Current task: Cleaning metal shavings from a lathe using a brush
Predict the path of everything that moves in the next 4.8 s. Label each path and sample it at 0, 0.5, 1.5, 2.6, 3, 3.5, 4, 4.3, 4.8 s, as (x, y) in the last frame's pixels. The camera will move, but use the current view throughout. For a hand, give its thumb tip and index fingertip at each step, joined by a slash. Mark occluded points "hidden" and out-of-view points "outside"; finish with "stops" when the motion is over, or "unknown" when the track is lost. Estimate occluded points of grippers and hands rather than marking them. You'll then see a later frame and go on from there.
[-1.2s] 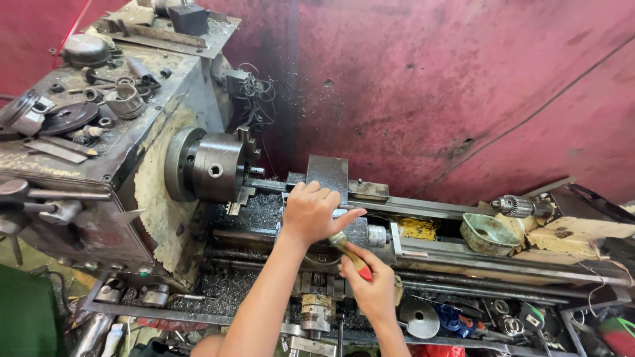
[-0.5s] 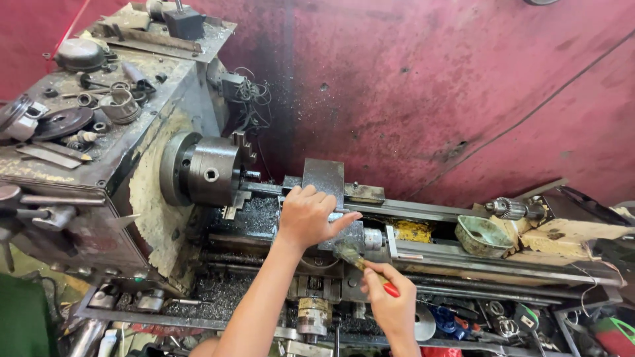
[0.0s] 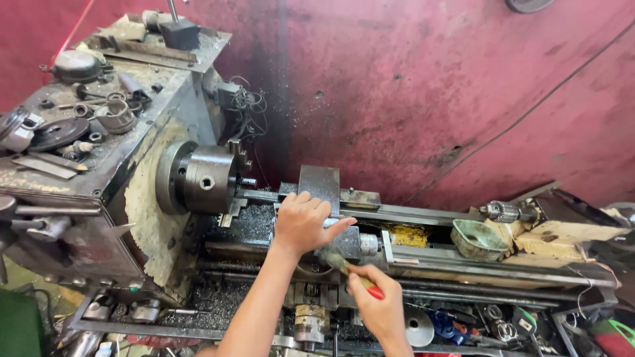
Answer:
paintbrush with red-tipped wooden handle: (351, 272) (343, 257) (344, 262) (334, 251) (342, 243) (350, 244) (341, 249) (344, 245) (352, 243)
left hand: (355, 221)/(319, 222) (353, 222)/(318, 222) (337, 223)/(310, 210) (334, 221)/(313, 199) (333, 220)/(302, 186) (336, 224)/(306, 193) (327, 217)/(301, 209) (335, 216)/(316, 214) (346, 220)/(326, 210)
right hand: (351, 278)/(343, 276) (335, 258)/(328, 250) (341, 268)/(336, 264) (327, 253)/(323, 242) (335, 246)/(336, 231) (345, 249)/(343, 234) (339, 253)/(335, 242) (338, 250)/(334, 236) (355, 248)/(350, 235)

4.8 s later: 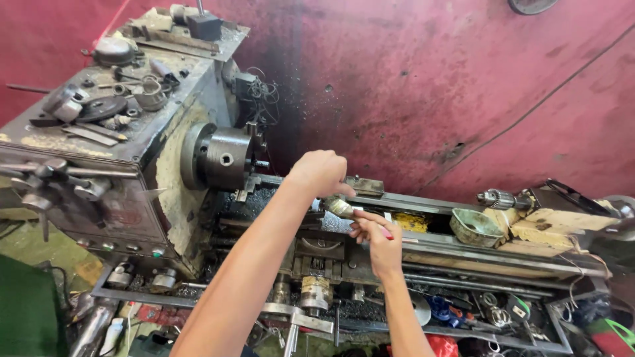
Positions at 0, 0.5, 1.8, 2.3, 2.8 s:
paintbrush with red-tipped wooden handle: (358, 216) (364, 216) (316, 240) (328, 245) (350, 239)
right hand: (360, 221)/(356, 210) (368, 221)/(364, 209) (307, 240)/(310, 228) (323, 246)/(321, 236) (348, 246)/(346, 234)

